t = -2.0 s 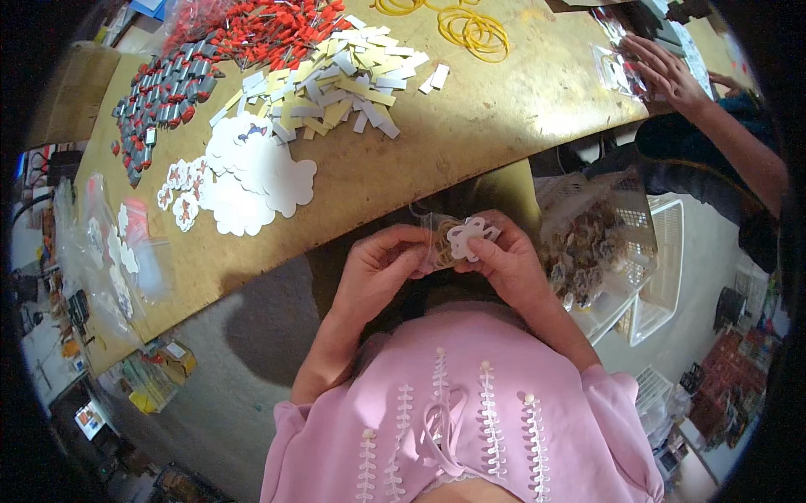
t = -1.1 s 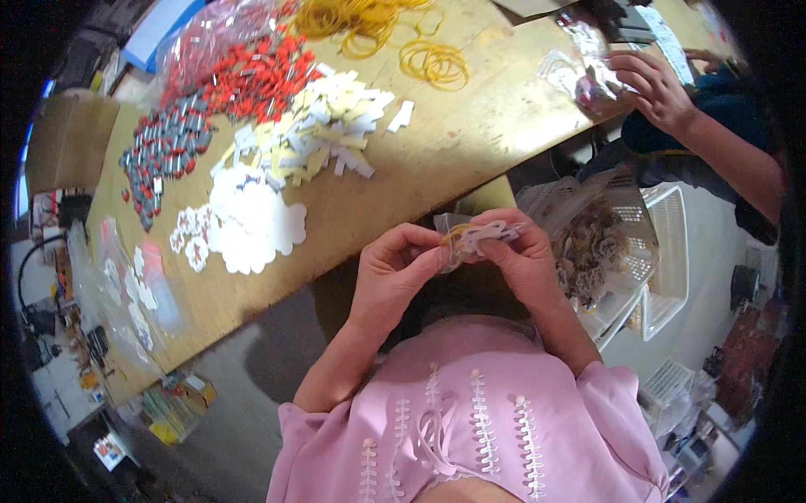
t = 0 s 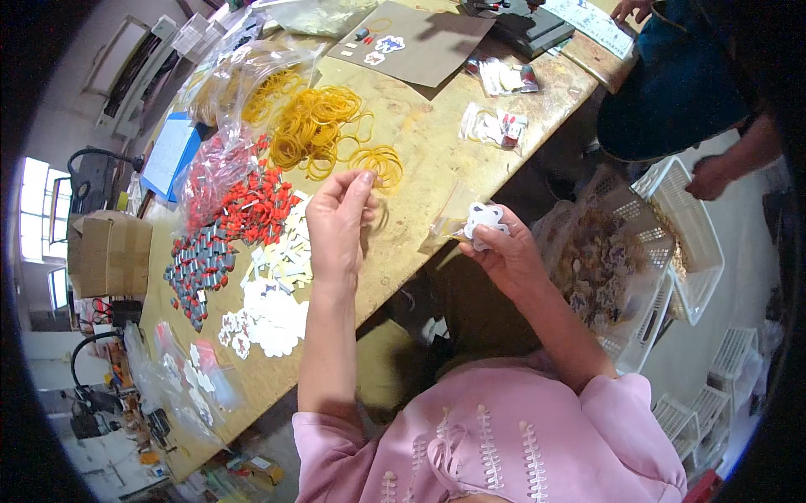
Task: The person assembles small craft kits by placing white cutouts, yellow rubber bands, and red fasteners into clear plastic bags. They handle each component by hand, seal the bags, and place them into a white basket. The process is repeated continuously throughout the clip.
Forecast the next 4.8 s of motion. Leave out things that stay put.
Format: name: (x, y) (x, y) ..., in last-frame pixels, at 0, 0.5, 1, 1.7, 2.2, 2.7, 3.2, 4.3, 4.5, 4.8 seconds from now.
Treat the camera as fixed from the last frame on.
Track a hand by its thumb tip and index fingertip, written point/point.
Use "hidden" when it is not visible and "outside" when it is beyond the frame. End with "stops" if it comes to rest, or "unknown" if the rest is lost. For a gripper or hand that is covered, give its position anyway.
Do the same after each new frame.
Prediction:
clear kit bag with white cutouts: (469, 220) (453, 246) (427, 293) (479, 123) (474, 147) (507, 72) (497, 80) stops
small stack of filled kit bags: (492, 127) (492, 127) (492, 127) (492, 127) (491, 124) (509, 63) (504, 75) stops
brown cardboard sheet with sample parts: (411, 44) (411, 44) (411, 44) (411, 44) (411, 44) (411, 44) (391, 29) (427, 35) stops
left hand: (364, 173)/(365, 167) (428, 245)/(426, 236) (431, 289)/(425, 283) (416, 287)/(412, 290) (415, 284)/(412, 287) (418, 285)/(414, 288) (422, 286)/(419, 289) (405, 287)/(406, 287) (409, 288)/(410, 287) (433, 307)/(436, 301)
right hand: (479, 226)/(478, 213) (462, 259)/(458, 236) (451, 274)/(446, 270) (506, 141)/(495, 126) (497, 185)/(488, 157) (466, 98)/(466, 72) (426, 56)/(423, 51) (560, 275)/(578, 256) (553, 259)/(561, 253) (581, 247)/(572, 243)

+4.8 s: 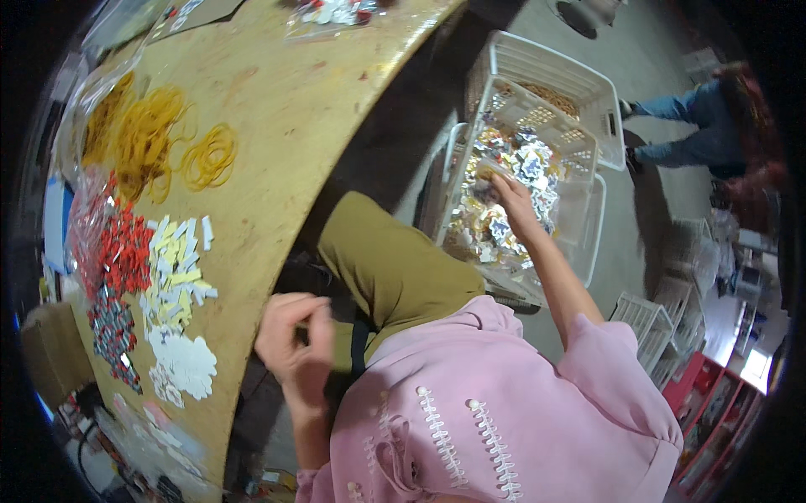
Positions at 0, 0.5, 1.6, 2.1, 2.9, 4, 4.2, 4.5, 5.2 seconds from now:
clear kit bag with white cutouts: (489, 179) (356, 283) (361, 296) (356, 305) (346, 302) (351, 287) (346, 278) (355, 255) (371, 221)
small bunch of yellow rubber bands: hidden hidden hidden (336, 322) (318, 328) (321, 310) (304, 309) (293, 289) (249, 213)
left hand: (321, 304)/(318, 299) (340, 311)/(325, 294) (341, 321)/(339, 322) (330, 317)/(331, 318) (310, 340)/(314, 329) (318, 324)/(314, 320) (299, 327)/(297, 320) (284, 304)/(280, 293) (229, 225)/(228, 213)
right hand: (493, 176)/(482, 173) (351, 280)/(352, 270) (346, 314)/(359, 318) (348, 332)/(362, 334) (343, 298)/(327, 276) (344, 293)/(334, 280) (348, 277)/(333, 263) (356, 263)/(340, 247) (369, 229)/(361, 207)

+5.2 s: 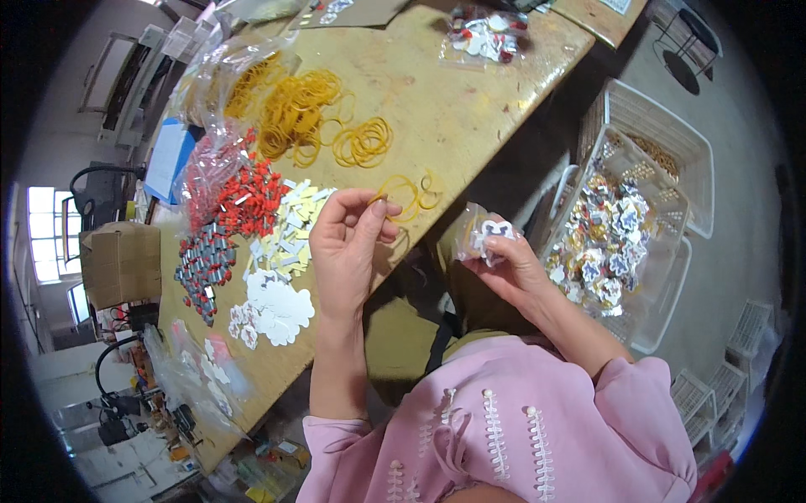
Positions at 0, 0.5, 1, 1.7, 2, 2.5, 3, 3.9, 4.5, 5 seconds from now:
clear kit bag with white cutouts: (485, 235) (488, 228) (483, 238) (474, 236) (459, 245) (446, 259) (435, 289) (466, 83) stops
small bunch of yellow rubber bands: (398, 199) (365, 144) hidden hidden hidden hidden hidden hidden hidden hidden
clear kit bag with cutouts and red fastener: hidden hidden hidden hidden hidden hidden hidden hidden (581, 246) (474, 269)
left hand: (377, 204)/(376, 194) (396, 206)/(397, 191) (426, 231)/(429, 215) (433, 263)/(429, 254) (410, 281)/(412, 274) (404, 277)/(402, 272) (427, 289)/(418, 294) (429, 286)/(428, 288) (465, 282)/(464, 281) (467, 263)/(468, 254)
right hand: (486, 238)/(482, 219) (491, 236)/(491, 215) (483, 251)/(476, 224) (477, 260)/(458, 220) (462, 253)/(441, 233) (447, 249)/(441, 243) (447, 277)/(442, 270) (577, 240)/(583, 230) (579, 247)/(577, 241) (497, 272)/(491, 273)

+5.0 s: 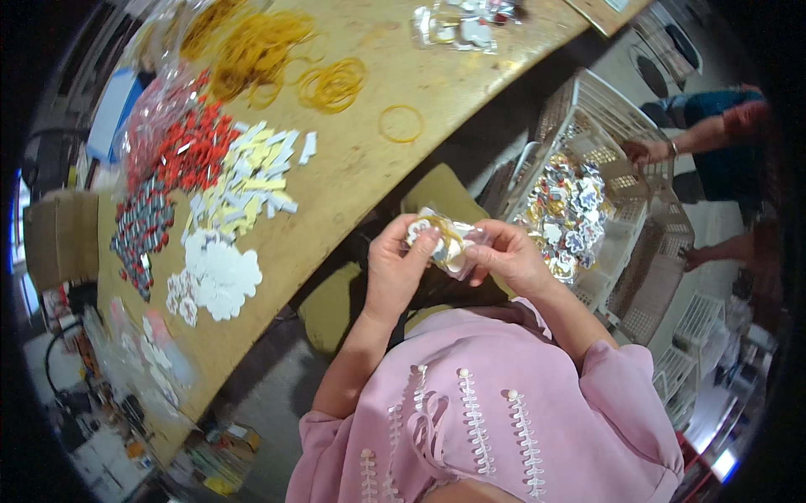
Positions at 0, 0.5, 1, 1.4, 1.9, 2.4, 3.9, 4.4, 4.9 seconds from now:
clear kit bag with cutouts and red fastener: (443, 241) (397, 292) (389, 293) (389, 278) (403, 291) (391, 289) (390, 282) (380, 277) (377, 282)
small bunch of yellow rubber bands: (446, 239) (403, 283) (395, 277) (389, 272) (406, 284) (400, 284) (401, 281) (385, 275) (377, 286)
left hand: (437, 234)/(436, 225) (385, 276)/(379, 267) (391, 300)/(389, 299) (384, 302)/(385, 292) (375, 315)/(379, 306) (380, 309)/(378, 301) (390, 290)/(379, 279) (374, 294)/(369, 289) (366, 300)/(360, 295)
right hand: (469, 246)/(461, 247) (414, 293)/(416, 301) (393, 293)/(407, 301) (402, 280)/(412, 294) (425, 250)/(399, 287) (415, 260)/(397, 262) (413, 257)/(396, 253) (402, 265)/(376, 260) (405, 261)/(381, 265)

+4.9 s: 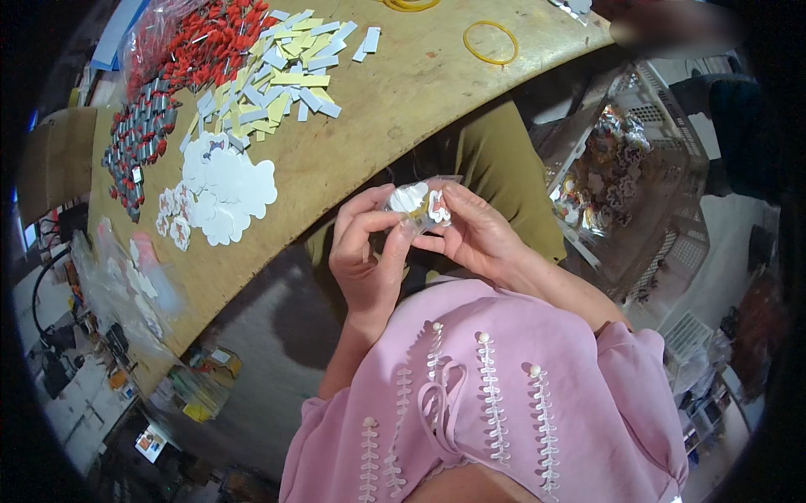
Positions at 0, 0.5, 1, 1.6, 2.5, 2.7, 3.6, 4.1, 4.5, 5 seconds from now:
clear kit bag with cutouts and red fastener: (419, 205) (430, 193) (441, 196) (438, 198) (460, 178) (474, 168) (485, 167) (475, 178) (478, 167) (476, 172)
small bunch of yellow rubber bands: (418, 210) (421, 197) (424, 196) (403, 200) (398, 156) (389, 126) (388, 35) stops
single yellow rubber band: hidden hidden hidden hidden hidden hidden hidden hidden (422, 166) (439, 168)
left hand: (404, 226)/(398, 219) (404, 219)/(398, 210) (404, 212)/(403, 208) (385, 201)/(376, 193) (377, 160)/(375, 153) (364, 121)/(364, 119) (437, 175)/(440, 162) (437, 175)/(432, 171) (407, 154)/(405, 150) (435, 164)/(429, 155)
right hand: (453, 186)/(423, 186) (464, 178)/(431, 173) (458, 183)/(427, 177) (453, 176)/(425, 176) (479, 154)/(444, 151) (496, 147)/(451, 140) (492, 166)/(463, 144) (478, 176)/(445, 151) (486, 162)/(456, 143) (487, 162)/(452, 147)

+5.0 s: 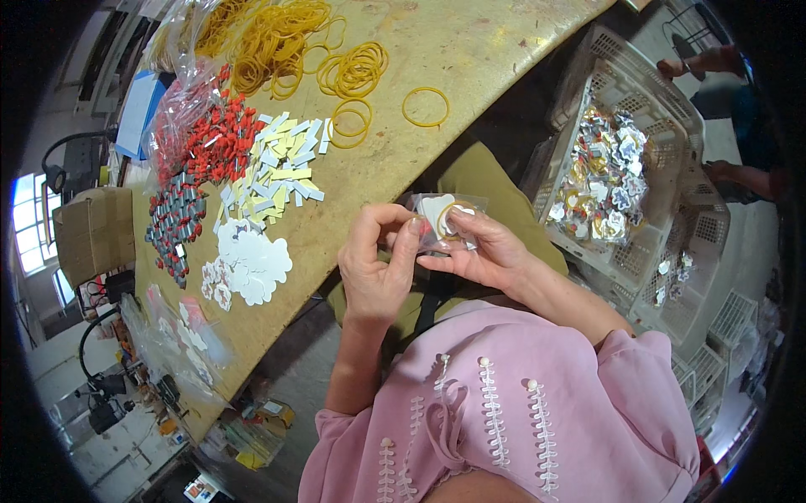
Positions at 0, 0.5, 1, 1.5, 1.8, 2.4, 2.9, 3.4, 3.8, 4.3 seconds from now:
clear kit bag with cutouts and red fastener: (447, 221) (449, 223) (445, 223) (446, 224) (419, 221) (417, 227) (430, 233) (441, 256) (437, 268) (447, 262)
single yellow rubber band: (422, 223) (421, 222) (361, 140) (378, 113) stops
left hand: (406, 223)/(401, 217) (408, 220)/(406, 214) (347, 147)/(331, 131) (408, 240)/(397, 227) (370, 233)/(373, 228) (366, 234)/(370, 231) (405, 249)/(402, 245) (411, 253)/(409, 253) (420, 260)/(416, 250) (439, 257)/(434, 257)
right hand: (458, 210)/(428, 202) (459, 204)/(428, 200) (456, 227)/(424, 198) (444, 248)/(419, 200) (467, 221)/(429, 216) (457, 239)/(453, 244) (458, 236)/(448, 191) (455, 236)/(452, 230) (446, 247)/(440, 248) (469, 240)/(457, 241)

